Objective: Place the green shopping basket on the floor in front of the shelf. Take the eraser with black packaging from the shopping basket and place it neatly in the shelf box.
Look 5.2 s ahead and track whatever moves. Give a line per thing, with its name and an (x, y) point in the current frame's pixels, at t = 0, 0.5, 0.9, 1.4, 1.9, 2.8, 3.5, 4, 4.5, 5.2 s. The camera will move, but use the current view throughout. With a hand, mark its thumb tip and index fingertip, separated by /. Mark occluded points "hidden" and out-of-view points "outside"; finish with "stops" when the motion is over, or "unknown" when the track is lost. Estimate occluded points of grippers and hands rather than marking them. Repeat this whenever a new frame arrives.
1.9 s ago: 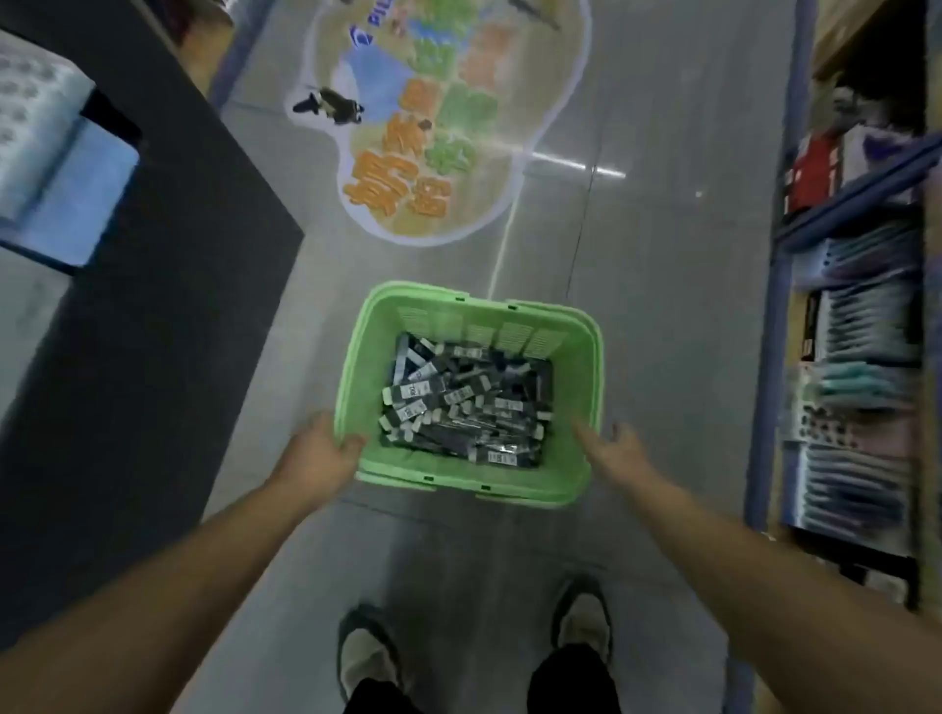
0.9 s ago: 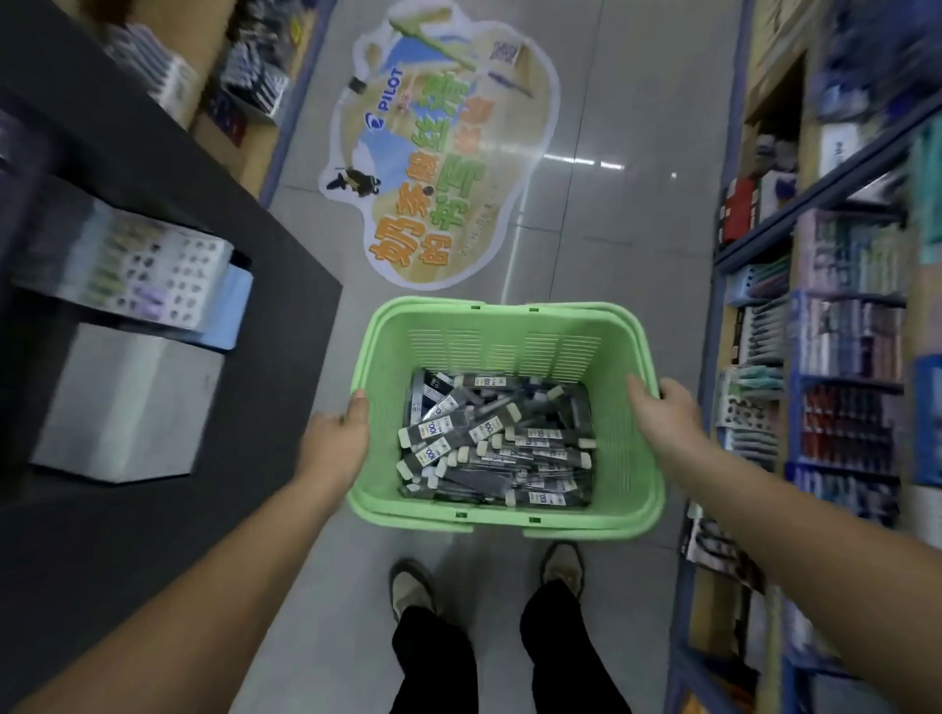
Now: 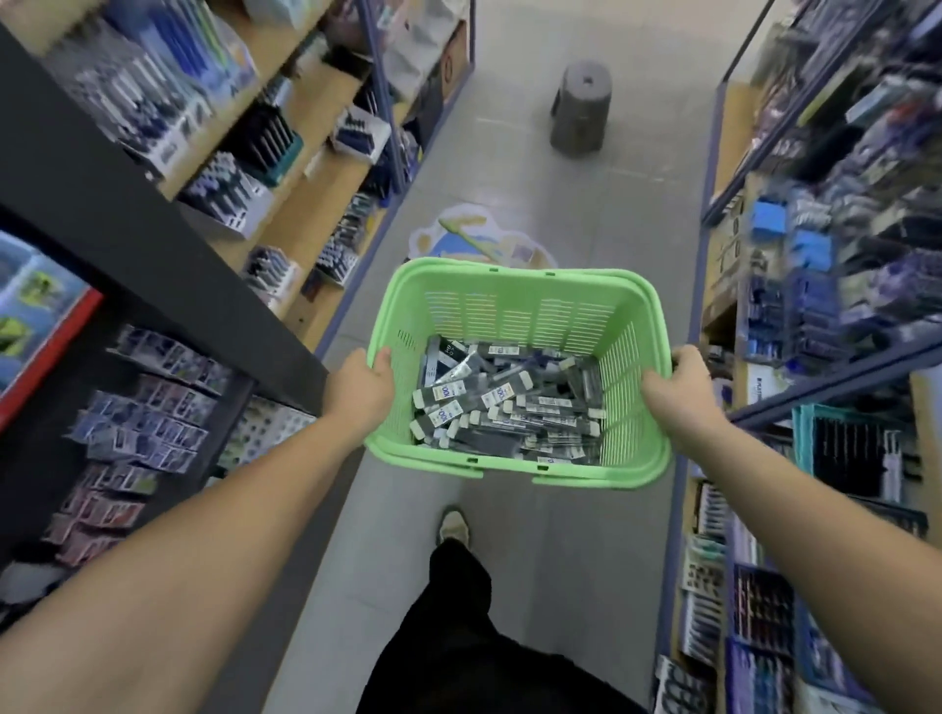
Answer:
green shopping basket: (518, 372) (518, 258) (540, 146) (524, 64) outside outside outside outside (498, 53) (479, 107)
left hand: (382, 349)/(369, 377) (410, 201)/(400, 226) (445, 86)/(439, 110) outside/(437, 21) outside outside outside outside (481, 42)/(493, 44) (476, 100)/(476, 110)
right hand: (647, 375)/(656, 367) (623, 229)/(629, 236) (641, 95)/(648, 96) (604, 6)/(607, 5) outside outside outside outside outside (484, 54)/(488, 60)

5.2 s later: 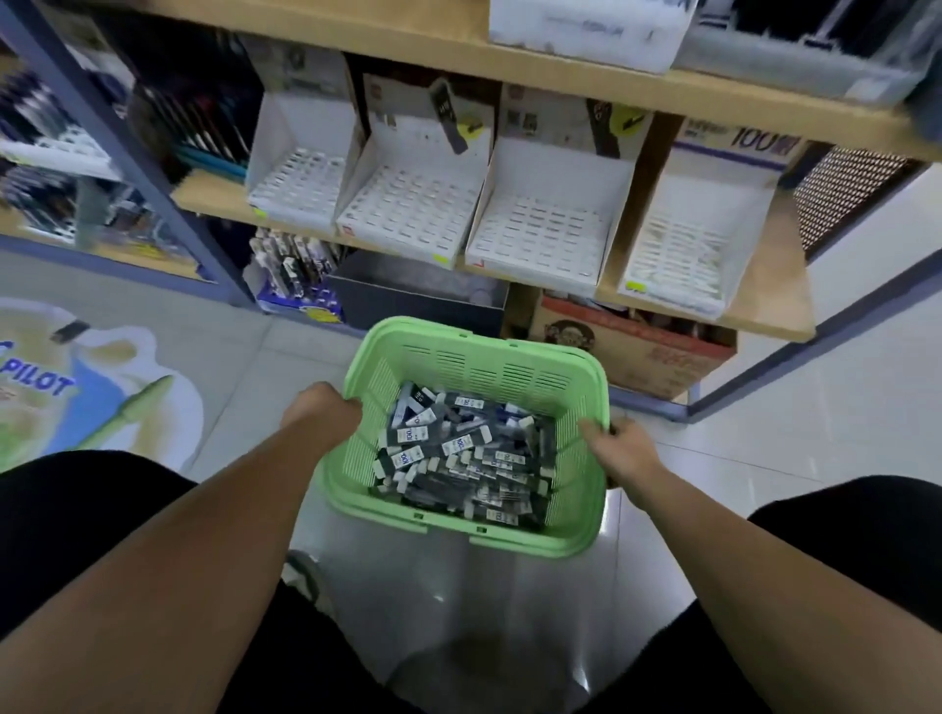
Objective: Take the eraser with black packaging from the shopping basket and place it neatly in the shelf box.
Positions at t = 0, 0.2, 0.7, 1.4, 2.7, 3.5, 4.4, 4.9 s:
slim black case with white cap: hidden hidden hidden hidden (593, 316) (777, 326) (740, 289) (667, 268)
left hand: (351, 404)/(328, 412) (380, 406)/(354, 381) (449, 444)/(446, 415) (455, 477)/(442, 443) (540, 261)/(540, 324) (655, 264)/(645, 276) (757, 209)/(705, 252) (627, 204)/(594, 255)
right hand: (578, 420)/(583, 438) (564, 424)/(590, 391) (481, 454)/(496, 448) (498, 454)/(502, 436) (555, 322)/(547, 312) (733, 327)/(736, 320) (691, 280)/(677, 261) (625, 253)/(623, 230)

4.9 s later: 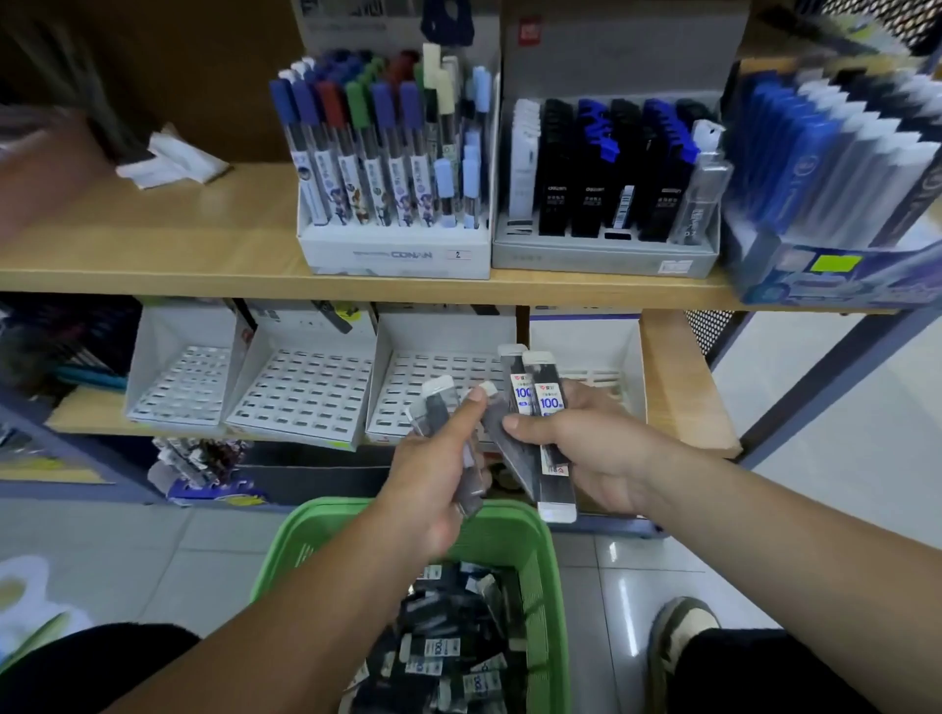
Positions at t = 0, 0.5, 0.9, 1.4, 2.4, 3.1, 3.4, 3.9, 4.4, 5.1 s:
slim black case with white cap: (521, 395) (501, 399) (495, 407) (547, 379) (602, 430) (558, 351) (555, 345) (558, 355) stops
slim black case with white cap: hidden hidden hidden hidden (517, 392) (506, 368) (506, 374) (509, 369) (534, 371) (605, 349)
slim black case with white cap: (551, 436) (530, 438) (525, 441) (572, 427) (523, 447) (508, 430) (509, 433) (512, 426) (534, 429) (555, 430)
left hand: (488, 387)/(482, 426) (453, 394)/(463, 411) (473, 401)/(483, 432) (561, 429)/(551, 437) (524, 416)/(516, 430) (509, 398)/(505, 412) (512, 401)/(501, 412) (516, 400)/(506, 411) (545, 399)/(535, 408) (559, 413)/(558, 413)
right hand: (503, 430)/(500, 402) (489, 407)/(483, 396) (487, 420)/(482, 404) (542, 382)/(521, 385) (590, 399)/(575, 426) (565, 357)/(577, 351) (563, 353)/(568, 340) (561, 356)/(565, 346) (541, 356)/(547, 340) (610, 341)/(621, 339)

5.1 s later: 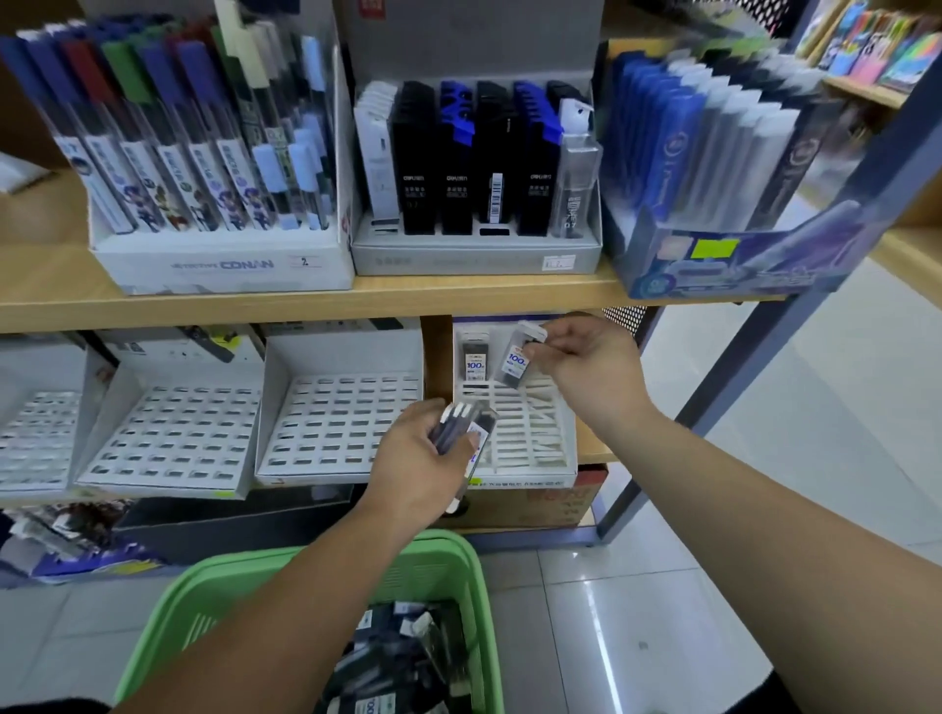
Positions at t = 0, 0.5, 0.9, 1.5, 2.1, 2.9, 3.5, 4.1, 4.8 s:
slim black case with white cap: (518, 356) (493, 368) (490, 373) (498, 368) (509, 361) stops
slim black case with white cap: (471, 449) (461, 461) (453, 468) (471, 399) (545, 362) (538, 363) (534, 360) hidden hidden
slim black case with white cap: hidden hidden hidden hidden hidden (456, 439) (465, 417) (482, 385) (472, 369)
left hand: (474, 430)/(473, 430) (458, 443)/(452, 461) (461, 442)/(454, 451) (458, 384)/(443, 390) (472, 413)/(484, 435) (465, 433)/(459, 431) (469, 426)/(463, 423) (428, 396)/(435, 421) (460, 447)/(445, 438)
right hand: (523, 347)/(534, 344) (503, 353)/(508, 335) (515, 346)/(518, 334) (465, 394)/(476, 393) (566, 339)/(556, 323) (548, 344)/(534, 334) (539, 343)/(532, 330) (489, 357)/(496, 336) (474, 352)/(462, 335)

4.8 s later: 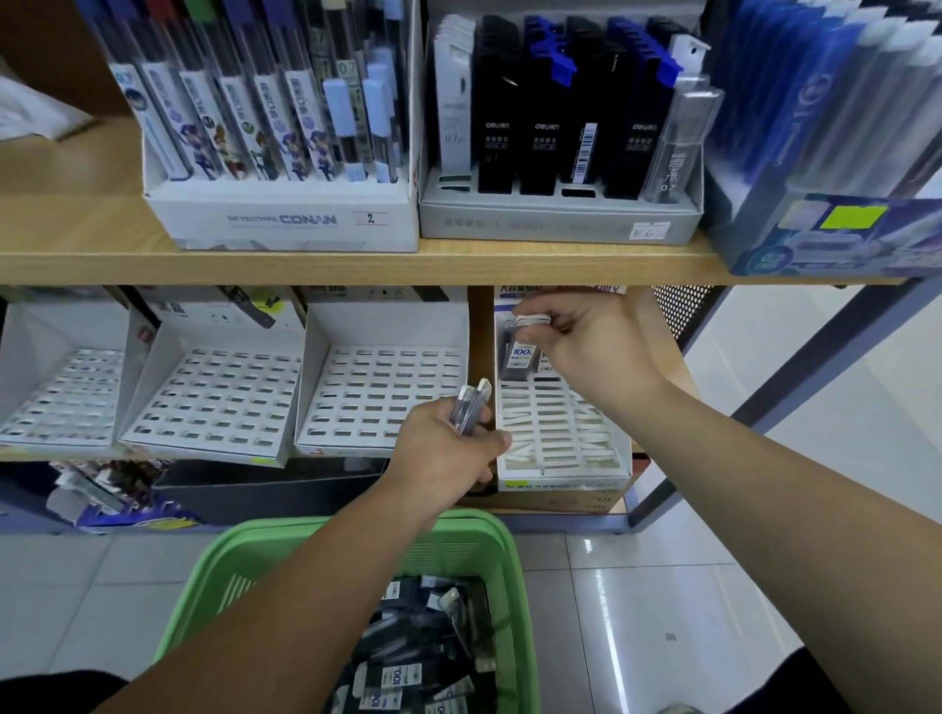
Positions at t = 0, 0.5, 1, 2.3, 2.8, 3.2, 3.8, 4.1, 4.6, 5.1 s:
slim black case with white cap: (473, 408) (466, 397) (490, 389) (553, 358) stops
slim black case with white cap: (461, 412) (453, 403) (453, 407) (497, 421) (533, 410) (587, 344) (584, 349) (600, 336) stops
left hand: (507, 431)/(491, 420) (504, 423)/(489, 407) (509, 372)/(505, 382) (514, 377)/(527, 386) (556, 373)/(526, 366) (511, 418)/(504, 374) (512, 414)/(506, 374) (482, 443)/(469, 407) (324, 661)/(329, 636) (345, 673)/(337, 595)
right hand: (525, 332)/(514, 313) (522, 328)/(505, 309) (517, 324)/(508, 322) (575, 349)/(568, 337) (546, 358)/(546, 345) (609, 321)/(602, 313) (604, 333)/(595, 311) (554, 378)/(556, 377) (416, 671)/(431, 643) (393, 684)/(404, 593)

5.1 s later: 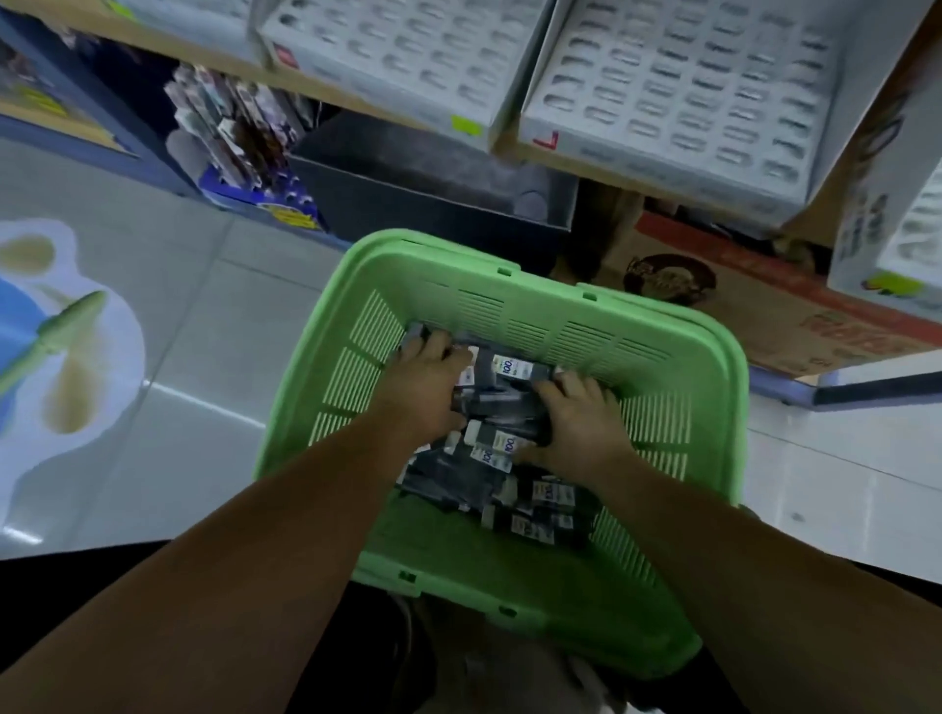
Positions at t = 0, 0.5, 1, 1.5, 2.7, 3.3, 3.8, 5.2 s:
bunch of slim black cases: hidden hidden (428, 387) (439, 393) (455, 428) (436, 389) (437, 334) (839, 106)
bunch of slim black cases: hidden hidden hidden (499, 411) (538, 450) (526, 412) (613, 362) outside
left hand: (462, 425)/(464, 353) (440, 436)/(437, 375) (434, 415)/(430, 386) (440, 419)/(431, 363) (442, 461)/(435, 429) (432, 435)/(414, 372) (500, 380)/(477, 358) outside/(904, 90)
right hand: (510, 453)/(534, 377) (498, 413)/(507, 388) (516, 425)/(514, 404) (514, 421)/(514, 404) (530, 475)/(541, 440) (518, 440)/(525, 437) (582, 385)/(596, 397) outside

